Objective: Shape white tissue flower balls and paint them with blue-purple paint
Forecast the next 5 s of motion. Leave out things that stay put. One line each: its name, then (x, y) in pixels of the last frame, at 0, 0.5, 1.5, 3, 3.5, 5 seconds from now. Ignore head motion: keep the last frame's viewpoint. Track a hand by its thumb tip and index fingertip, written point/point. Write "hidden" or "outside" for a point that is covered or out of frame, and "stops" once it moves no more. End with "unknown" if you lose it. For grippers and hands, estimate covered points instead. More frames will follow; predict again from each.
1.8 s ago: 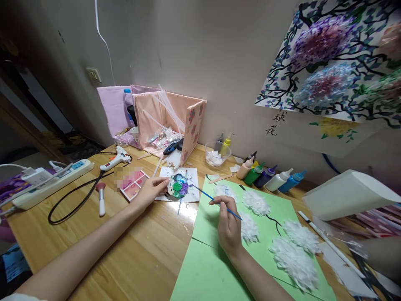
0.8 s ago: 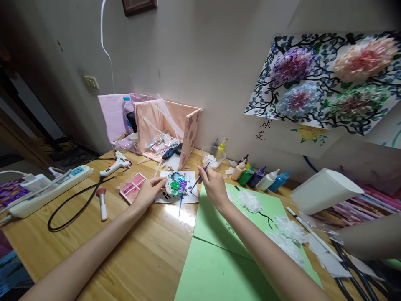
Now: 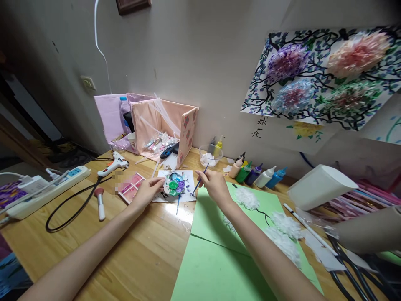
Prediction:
blue paintbrush: (200, 179) (201, 181) (199, 195) (201, 193) stops
right hand: (196, 171)/(198, 182) (201, 173)/(200, 183) (198, 197)/(192, 193) stops

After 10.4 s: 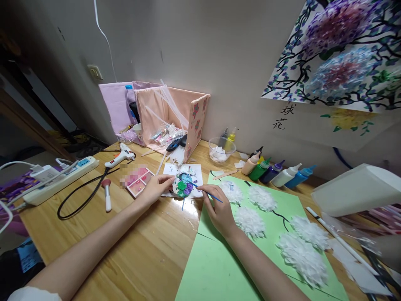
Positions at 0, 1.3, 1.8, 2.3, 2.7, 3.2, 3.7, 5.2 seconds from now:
blue paintbrush: (205, 191) (210, 190) (209, 192) (209, 193) (209, 191) (209, 192) (209, 194) (216, 189)
right hand: (205, 195)/(198, 189) (208, 192)/(202, 187) (207, 194)/(200, 188) (207, 195)/(200, 189) (208, 193)/(202, 187) (207, 195)/(201, 190) (208, 196)/(201, 191) (215, 192)/(209, 189)

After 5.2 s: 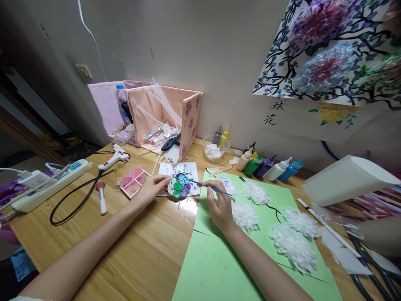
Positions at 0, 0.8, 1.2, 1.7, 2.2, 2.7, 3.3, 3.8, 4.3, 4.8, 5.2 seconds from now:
blue paintbrush: (210, 186) (206, 192) (205, 194) (211, 198) (211, 196) (210, 194) (210, 186) (208, 189) (207, 192) (206, 192) (204, 189)
right hand: (210, 189)/(203, 187) (204, 195)/(198, 191) (204, 197)/(197, 192) (208, 199)/(201, 197) (207, 196)/(201, 194) (207, 195)/(201, 193) (210, 187)/(204, 186) (208, 190)/(202, 188) (205, 191)/(199, 190) stops

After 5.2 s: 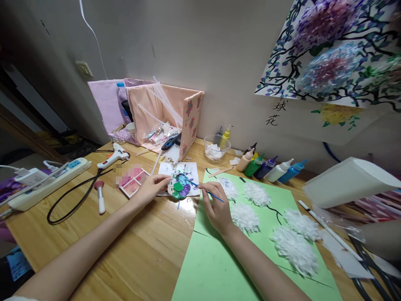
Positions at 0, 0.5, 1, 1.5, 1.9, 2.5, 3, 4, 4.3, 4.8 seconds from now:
blue paintbrush: (205, 190) (205, 191) (205, 191) (206, 193) (205, 194) (207, 192) (209, 192) (324, 167) (283, 172) (254, 178)
flower-shaped paint palette: (179, 186) (179, 187) (179, 187) (179, 187) (179, 186) (178, 187) (179, 186) (190, 193) (214, 205) (216, 209)
left hand: (174, 179)/(175, 178) (174, 179)/(175, 178) (173, 179)/(175, 178) (174, 179)/(175, 178) (174, 179)/(175, 178) (174, 179)/(174, 178) (174, 179)/(175, 179) (183, 183)/(184, 183) (210, 193)/(208, 194) (210, 198)/(213, 197)
right hand: (204, 193)/(198, 190) (205, 193)/(198, 190) (204, 193)/(198, 190) (203, 194)/(197, 191) (203, 195)/(197, 193) (205, 193)/(199, 190) (208, 194)/(202, 190) (316, 162)/(292, 162) (286, 166)/(278, 170) (256, 174)/(252, 182)

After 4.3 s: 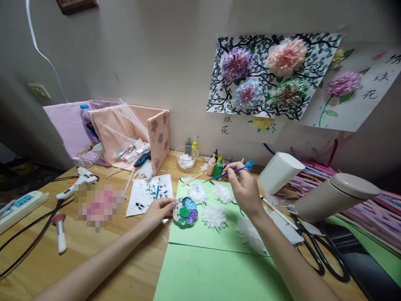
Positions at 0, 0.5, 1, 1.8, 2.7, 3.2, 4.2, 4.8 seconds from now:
blue paintbrush: (228, 173) (214, 181) (218, 177) (213, 185) (206, 192) (207, 191) stops
flower-shaped paint palette: (185, 212) (188, 216) (187, 215) (184, 205) stops
right hand: (229, 168)/(225, 171) (215, 177)/(213, 184) (217, 175)/(215, 182) (213, 182)/(211, 187) (207, 192)/(204, 195) stops

